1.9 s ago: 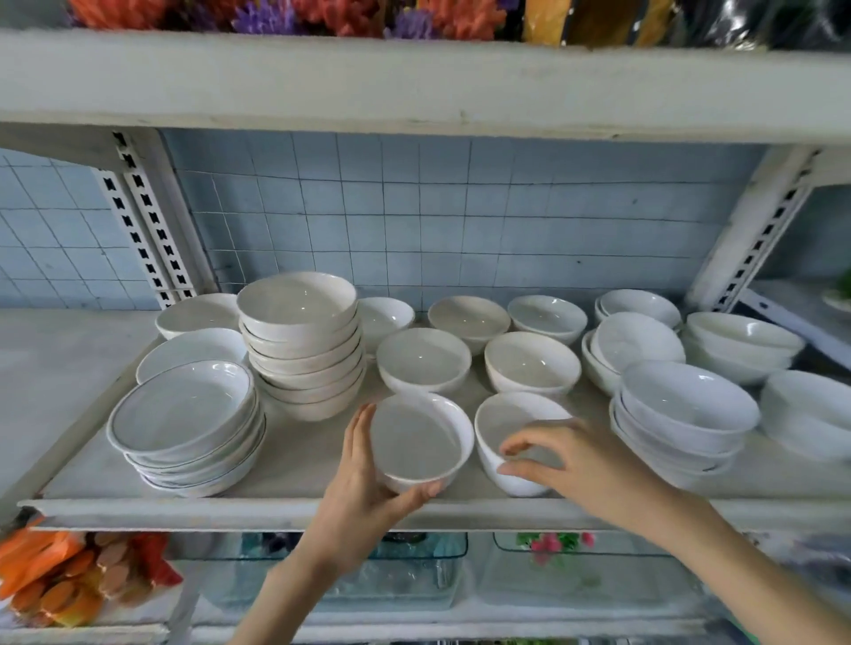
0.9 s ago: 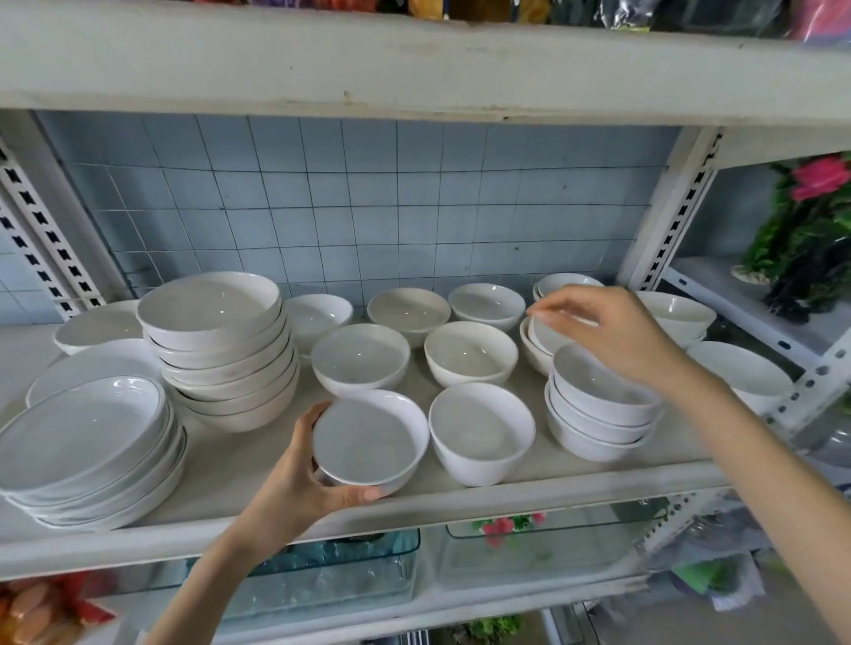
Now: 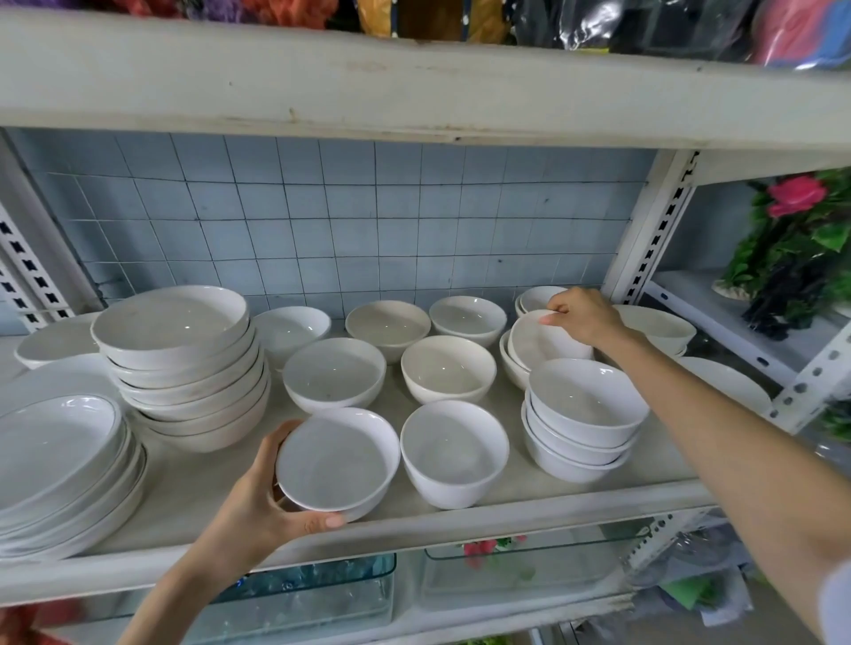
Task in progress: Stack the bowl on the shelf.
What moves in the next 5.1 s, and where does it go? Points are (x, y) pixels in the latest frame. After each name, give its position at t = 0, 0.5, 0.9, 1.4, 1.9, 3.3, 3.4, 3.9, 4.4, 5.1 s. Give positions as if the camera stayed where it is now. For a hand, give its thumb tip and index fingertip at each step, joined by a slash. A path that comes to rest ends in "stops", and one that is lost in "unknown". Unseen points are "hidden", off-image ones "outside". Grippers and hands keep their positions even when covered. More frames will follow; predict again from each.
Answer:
deep white bowl: (548, 340) (541, 312) (490, 319) (420, 361) (436, 390) (456, 425) (455, 431) stops
wide cream bowl: (513, 366) (513, 366) (513, 366) (513, 366) (513, 366) (513, 366) (513, 366) (513, 366) (544, 335) (556, 324)
left hand: (343, 550)/(317, 425) (342, 552)/(319, 425) (323, 494)/(294, 404) (448, 402)/(380, 309) (443, 430)/(405, 351) (446, 456)/(428, 384) (430, 418)/(415, 374) (441, 350)/(441, 326) (512, 369)/(504, 349) (534, 375)/(530, 325)
right hand: (542, 320)/(558, 329) (548, 281)/(558, 293) (486, 291)/(498, 308) (408, 322)/(433, 338) (448, 437)/(444, 357) (475, 434)/(492, 362) (484, 403)/(497, 347) (535, 325)/(535, 299) (563, 354)/(559, 329) (578, 375)/(569, 336)

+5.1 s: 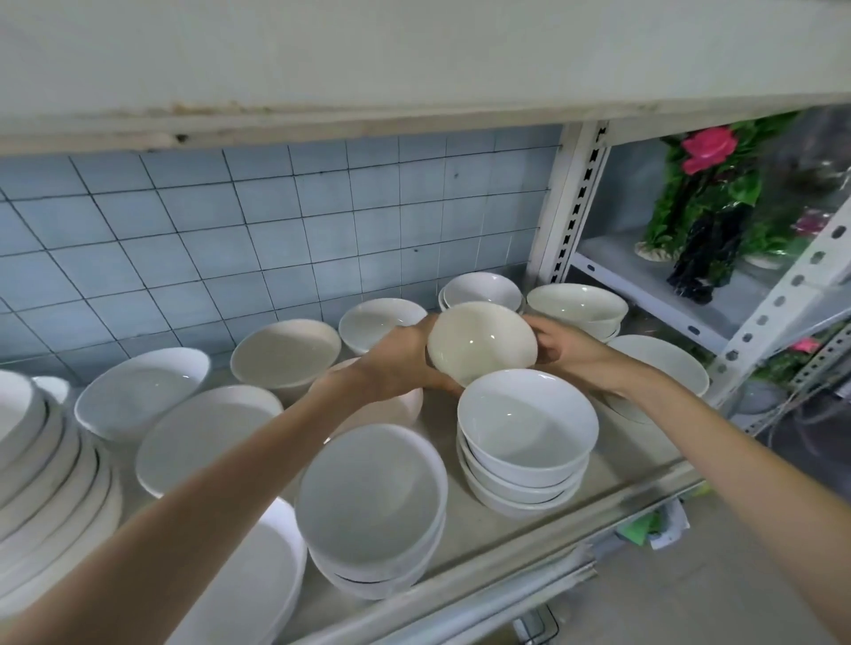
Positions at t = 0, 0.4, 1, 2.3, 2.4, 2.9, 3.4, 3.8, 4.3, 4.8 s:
white flared bowl: (246, 585) (246, 585) (246, 585) (246, 585) (246, 585) (246, 585) (246, 585) (246, 585) (220, 592) (222, 586)
wide cream bowl: (481, 343) (479, 298) (382, 322) outside outside outside outside stops
small cream bowl: (386, 404) (386, 404) (386, 404) (386, 404) (386, 404) (386, 404) (386, 404) (386, 404) (361, 395) (413, 390)
left hand: (468, 391)/(456, 329) (463, 345)/(441, 276) (351, 330)/(343, 298) outside outside outside outside outside outside/(177, 555) outside/(174, 551)
right hand: (515, 380)/(501, 334) (514, 323)/(510, 271) (416, 337)/(416, 282) outside outside outside (8, 419)/(60, 341) (326, 357)/(336, 326) (411, 392)/(403, 387) (459, 374)/(445, 368)

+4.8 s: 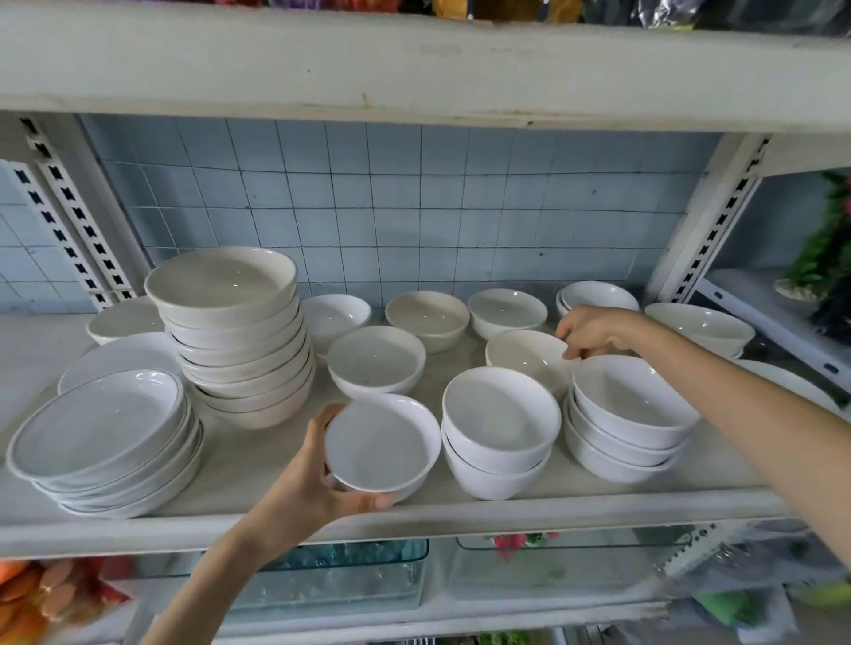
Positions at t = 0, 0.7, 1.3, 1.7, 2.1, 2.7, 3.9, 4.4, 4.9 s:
white flared bowl: (382, 447) (384, 450) (384, 450) (384, 450) (384, 450) (380, 424) (395, 395) stops
round white bowl: (376, 360) (376, 361) (381, 352) (400, 310) (421, 330) (435, 312) (525, 278) (510, 294) (508, 296)
left hand: (395, 523)/(361, 409) (352, 370)/(366, 385) (366, 375)/(369, 370) (385, 339)/(380, 334) (370, 404)/(341, 360) (401, 465)/(350, 395) (440, 341)/(444, 335) (428, 333)/(426, 344) (426, 335)/(427, 340)
right hand: (570, 359)/(556, 352) (440, 338)/(436, 336) (426, 357)/(415, 338) (435, 313)/(424, 284) (458, 320)/(443, 302) (474, 306)/(458, 302) (567, 272)/(554, 268) (552, 283)/(538, 285) (549, 288)/(543, 287)

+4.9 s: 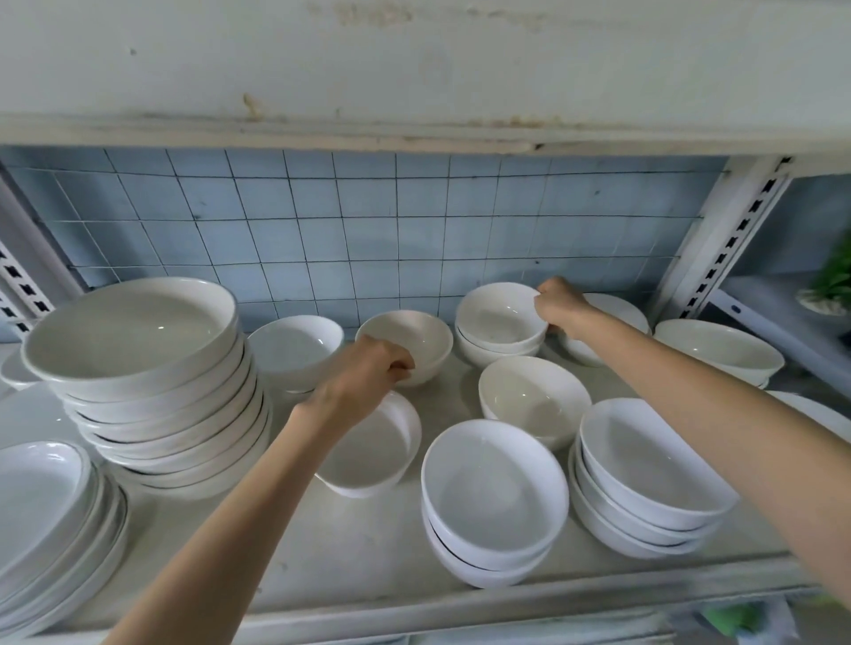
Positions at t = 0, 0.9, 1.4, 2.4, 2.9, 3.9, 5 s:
small cream bowl: (533, 398) (533, 398) (530, 396) (493, 334) (416, 306) (403, 334) (401, 336)
left hand: (406, 368)/(408, 372) (460, 375)/(465, 388) (495, 393)/(506, 392) (442, 341)/(448, 307) (364, 317)/(372, 303) (352, 337)/(361, 328) (407, 365)/(380, 331)
right hand: (547, 305)/(541, 306) (532, 307)/(537, 317) (559, 395)/(541, 371) (532, 335)/(515, 297) (436, 350)/(436, 271) (406, 371)/(425, 325) (408, 366)/(427, 332)

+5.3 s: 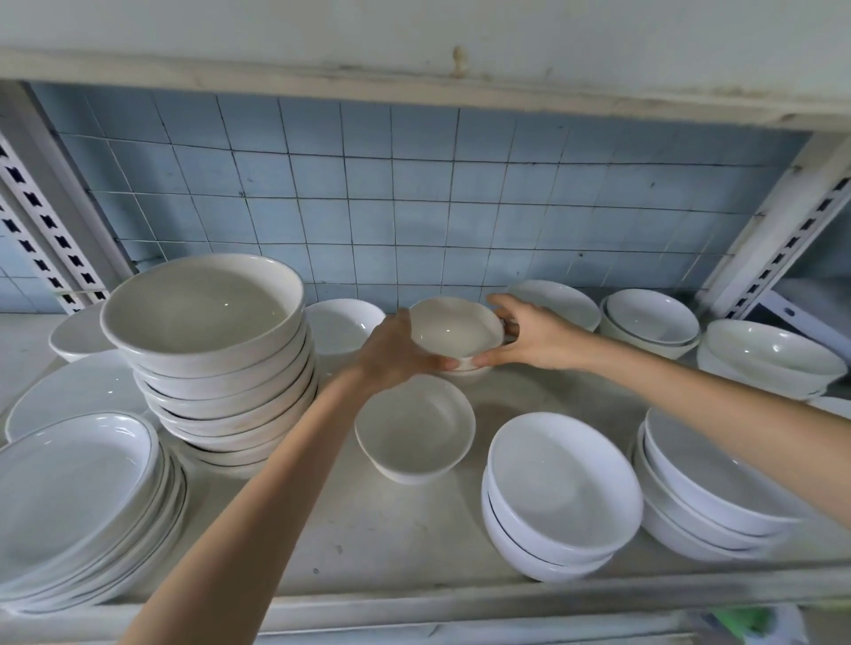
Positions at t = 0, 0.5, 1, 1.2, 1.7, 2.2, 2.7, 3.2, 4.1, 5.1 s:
round white bowl: (556, 305) (556, 305) (563, 309) (565, 311) (589, 333) stops
round white bowl: (547, 352) (547, 352) (561, 347) (563, 350) (583, 377) (584, 379) (581, 378) (573, 379) stops
small white flared bowl: (652, 317) (652, 317) (652, 317) (652, 317) (652, 317) (650, 316) (646, 318) (650, 300) (567, 280) (438, 385)
left hand: (474, 367)/(439, 335) (536, 331)/(500, 278) (555, 351)/(524, 289) (558, 353)/(525, 293) (585, 377)/(540, 306) (599, 370)/(543, 297) (597, 370)/(551, 308) (594, 310)/(557, 299) (598, 296)/(527, 256) (457, 405)/(402, 355)
right hand: (466, 363)/(473, 315) (587, 323)/(591, 292) (573, 339)/(576, 320) (575, 342)/(576, 322) (618, 366)/(609, 346) (646, 348)/(662, 356) (648, 341)/(666, 342) (673, 285)/(667, 288) (622, 284)/(575, 248) (487, 398)/(456, 364)

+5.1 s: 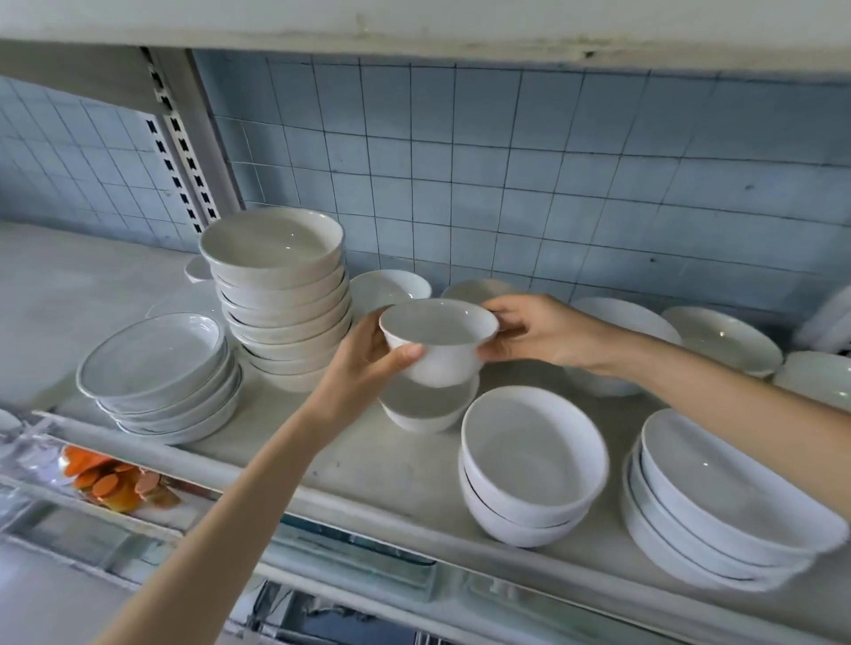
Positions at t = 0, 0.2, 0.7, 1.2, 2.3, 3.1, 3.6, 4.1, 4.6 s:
small white flared bowl: (437, 340) (429, 350) (421, 367) (423, 368) (449, 359) stops
cream bowl: (722, 340) (722, 340) (722, 340) (722, 340) (722, 340) (722, 340) (732, 339) (729, 339) (749, 301)
left hand: (437, 351)/(419, 314) (426, 367)/(411, 322) (422, 398)/(409, 342) (391, 384)/(404, 347) (453, 347)/(432, 312) (674, 325)/(660, 284) (711, 375)/(670, 329) (716, 375)/(679, 338) (720, 336)/(696, 271)
right hand: (478, 359)/(469, 332) (469, 376)/(460, 333) (460, 400)/(456, 348) (465, 401)/(448, 348) (565, 345)/(562, 297) (755, 368)/(781, 304) (728, 385)/(736, 322) (715, 381)/(740, 318) (739, 350)/(771, 272)

